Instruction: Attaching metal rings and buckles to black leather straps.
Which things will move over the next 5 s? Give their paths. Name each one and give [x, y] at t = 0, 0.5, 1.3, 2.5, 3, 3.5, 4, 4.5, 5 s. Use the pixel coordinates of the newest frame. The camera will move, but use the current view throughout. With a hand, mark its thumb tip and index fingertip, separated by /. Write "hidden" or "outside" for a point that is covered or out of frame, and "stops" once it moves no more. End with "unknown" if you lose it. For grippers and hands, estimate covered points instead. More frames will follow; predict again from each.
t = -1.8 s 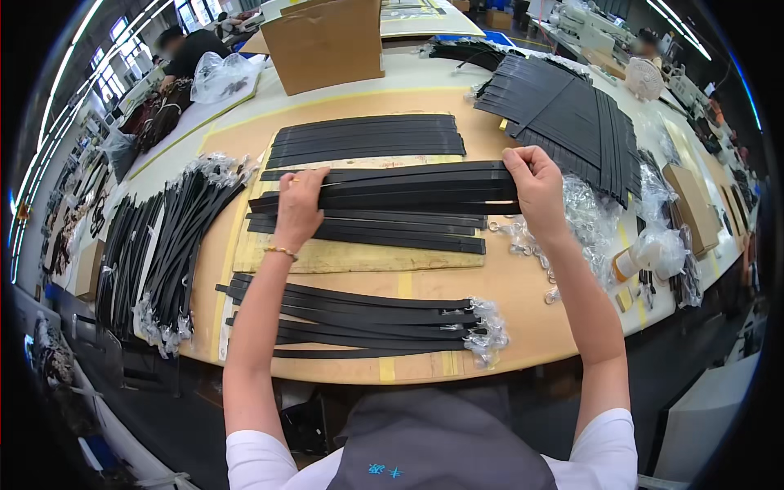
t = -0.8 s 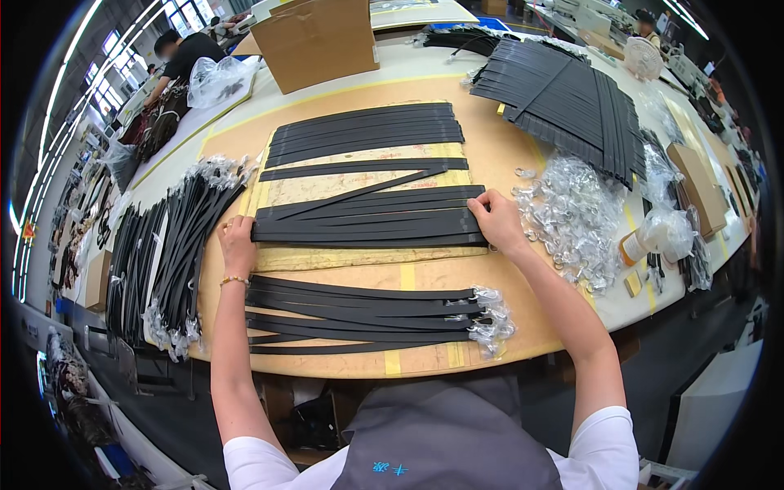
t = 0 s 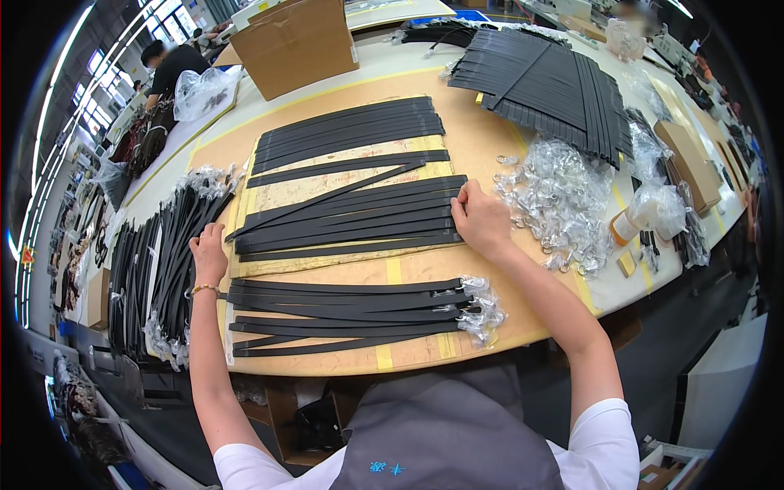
black leather strap: [349, 250] [352, 251] [357, 248] [362, 279] [373, 281] [364, 280] [359, 288] stops
metal ring clasp in plastic wrap: hidden hidden [499, 255] [476, 258] [468, 270] stops
left hand: [213, 246]/[222, 226] [434, 251]/[435, 239] [448, 243]/[443, 235] [455, 265]/[455, 248] [455, 278]/[454, 262] [454, 282]/[455, 273] [448, 283]/[442, 267] stops
right hand: [457, 200]/[466, 198] [460, 191]/[472, 197] [501, 262]/[503, 249] [479, 262]/[478, 246] [479, 266]/[469, 255] [458, 276]/[456, 276] [457, 269]/[461, 274] [455, 270]/[461, 275] [452, 273]/[458, 276]

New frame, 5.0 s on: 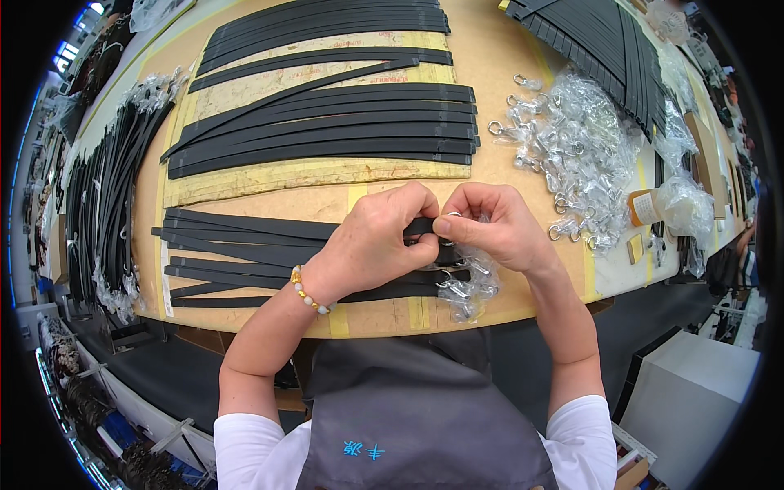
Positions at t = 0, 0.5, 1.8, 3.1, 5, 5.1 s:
bundle of black straps with clasps: [292, 263] [292, 263] [292, 263] [230, 332] [326, 222] [329, 222]
black leather strap: [306, 229] [306, 227] [281, 218] hidden hidden hidden
left hand: [430, 234]/[427, 215] [434, 235]/[430, 219] [388, 229]/[382, 210] [160, 359]/[154, 330] [279, 263]/[280, 214] [332, 244]/[335, 206]
right hand: [439, 224]/[446, 226] [441, 223]/[447, 227] [436, 209]/[455, 209] [223, 394]/[192, 328] [540, 199]/[527, 179] [518, 196]/[502, 174]

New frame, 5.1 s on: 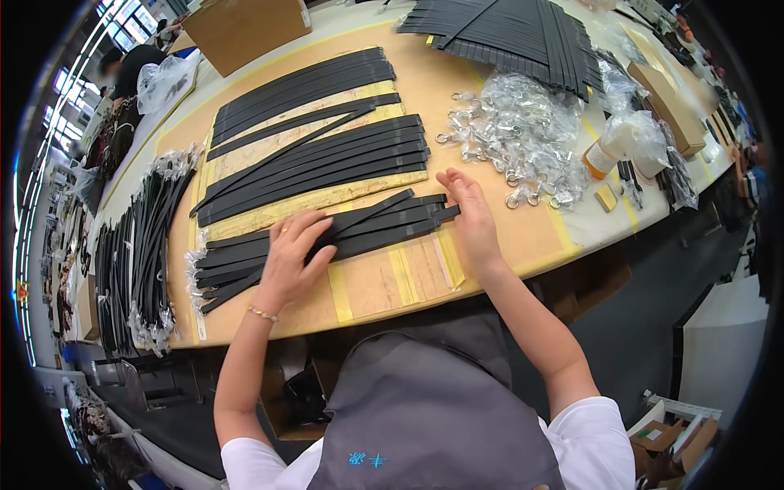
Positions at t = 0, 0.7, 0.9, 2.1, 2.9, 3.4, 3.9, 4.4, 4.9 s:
bundle of black straps with clasps: [326, 236] [311, 242] stops
black leather strap: [316, 238] [304, 251] [305, 258] [324, 297] [320, 302] stops
metal ring clasp in plastic wrap: [516, 198] [503, 205] [487, 219] [422, 273] [440, 295] [444, 291] [447, 291] [447, 295] [441, 297]
left hand: [330, 251]/[327, 222] [371, 207]/[360, 201] [376, 223]/[364, 215] [412, 282]/[407, 265] [412, 309]/[413, 295] [415, 307]/[410, 289] [419, 307]/[413, 289] [418, 306]/[414, 291] [417, 312]/[410, 299]
right hand: [463, 179]/[450, 170] [511, 209]/[508, 201] [494, 217]/[492, 207] [432, 279]/[427, 262] [420, 307]/[426, 298] [426, 296]/[431, 296] [428, 294]/[433, 297] [425, 298]/[431, 298] [423, 294]/[429, 308]

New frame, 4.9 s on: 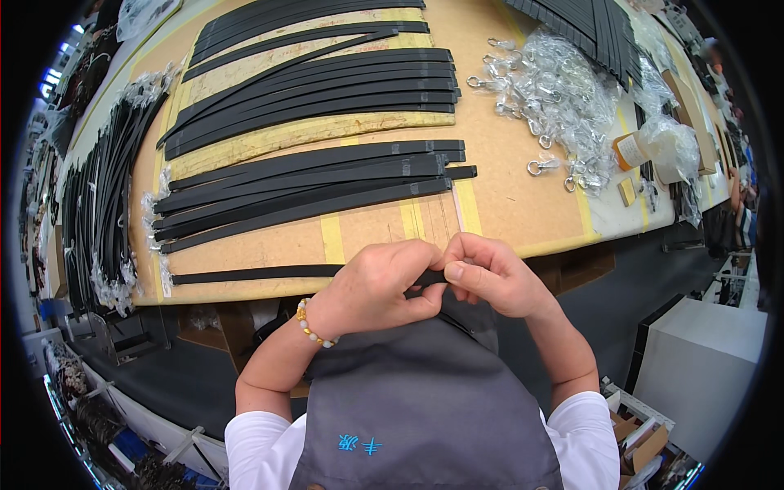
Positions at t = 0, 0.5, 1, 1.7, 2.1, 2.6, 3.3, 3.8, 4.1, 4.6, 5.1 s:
black leather strap: [314, 271] [315, 265] [317, 265] [334, 246] stops
black leather strap: [306, 209] [306, 209] [306, 209] [312, 201] [311, 211] [311, 228] [310, 247] [303, 249] [303, 250] stops
metal ring clasp in plastic wrap: [463, 269] [470, 273] [473, 265] [499, 218] stops
metal ring clasp in plastic wrap: [543, 165] [543, 165] [543, 165] [549, 164] [486, 181] [475, 188] [447, 245] [458, 252] stops
left hand: [435, 286]/[432, 270] [434, 291]/[433, 273] [438, 286]/[431, 266] [397, 183]/[394, 169] [398, 190]/[392, 174] [404, 211]/[411, 184] [427, 254]/[429, 229] [423, 264]/[441, 244] [431, 262]/[430, 241] [426, 264]/[422, 241] [425, 265]/[424, 246]
right hand: [449, 267]/[450, 282] [443, 276]/[451, 289] [453, 274]/[454, 280] [551, 171]/[545, 157] [491, 178]/[487, 168] [490, 172]/[474, 168] [471, 234]/[458, 223] [444, 271]/[442, 254] [439, 255]/[445, 249] [440, 252]/[443, 254] [436, 254]/[442, 256]

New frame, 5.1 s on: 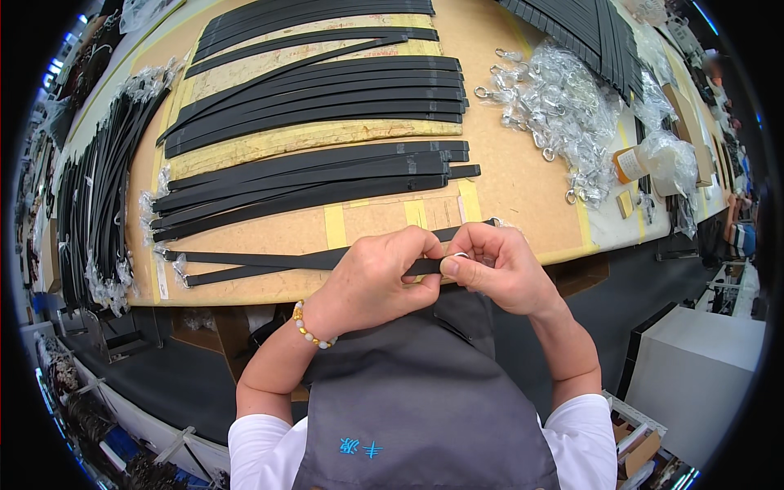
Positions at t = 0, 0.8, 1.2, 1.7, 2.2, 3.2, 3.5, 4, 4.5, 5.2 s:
black leather strap: [306, 262] [307, 258] [324, 243] stops
black leather strap: hidden [309, 201] [309, 201] [315, 201] [309, 207] [307, 211] [304, 203] [311, 237] [316, 245] [310, 248]
metal ring clasp in plastic wrap: [468, 258] [464, 266] [479, 248] [486, 241] stops
metal ring clasp in plastic wrap: [572, 192] [572, 192] [572, 192] [564, 193] [496, 192] [444, 168] [492, 143] [468, 204] [451, 236] [470, 261]
left hand: [431, 274]/[432, 256] [433, 282]/[439, 263] [438, 262]/[440, 242] [403, 196]/[403, 179] [403, 204]/[396, 195] [407, 208]/[420, 193] [396, 195]/[399, 172] [415, 219]/[415, 189] [426, 247]/[429, 223] [431, 268]/[437, 258]
right hand: [444, 264]/[449, 266] [441, 279]/[446, 282] [454, 255]/[463, 259] [572, 194]/[569, 190] [500, 199]/[500, 192] [451, 157]/[449, 160] [503, 132]/[492, 129] [483, 196]/[474, 193] [468, 227]/[457, 212] [447, 264]/[452, 256]

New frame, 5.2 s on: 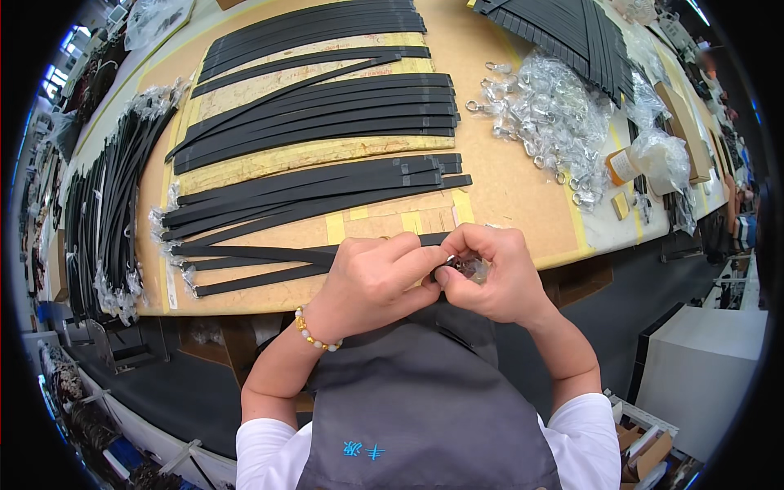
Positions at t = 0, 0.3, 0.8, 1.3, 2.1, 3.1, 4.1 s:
black leather strap: [312, 256] [311, 258] [309, 263] [310, 264] [311, 265] [368, 228] [360, 226]
metal ring clasp in plastic wrap: [464, 266] [460, 258] [456, 260] [463, 261] [461, 263] [517, 211] [517, 211]
small yellow block: [620, 206] [620, 206] [620, 206] [620, 206] [620, 206] [620, 206] [556, 223]
left hand: [426, 274]/[431, 263] [431, 276]/[428, 250] [428, 276]/[428, 252] [431, 276]/[430, 253] [426, 281]/[427, 260] [463, 224]/[470, 208] [450, 229]/[476, 209]
right hand: [441, 269]/[446, 262] [443, 260]/[445, 262] [445, 262]/[443, 265] [444, 265]/[447, 263] [440, 267]/[442, 276] [557, 200]/[559, 199] [557, 224]/[558, 212]

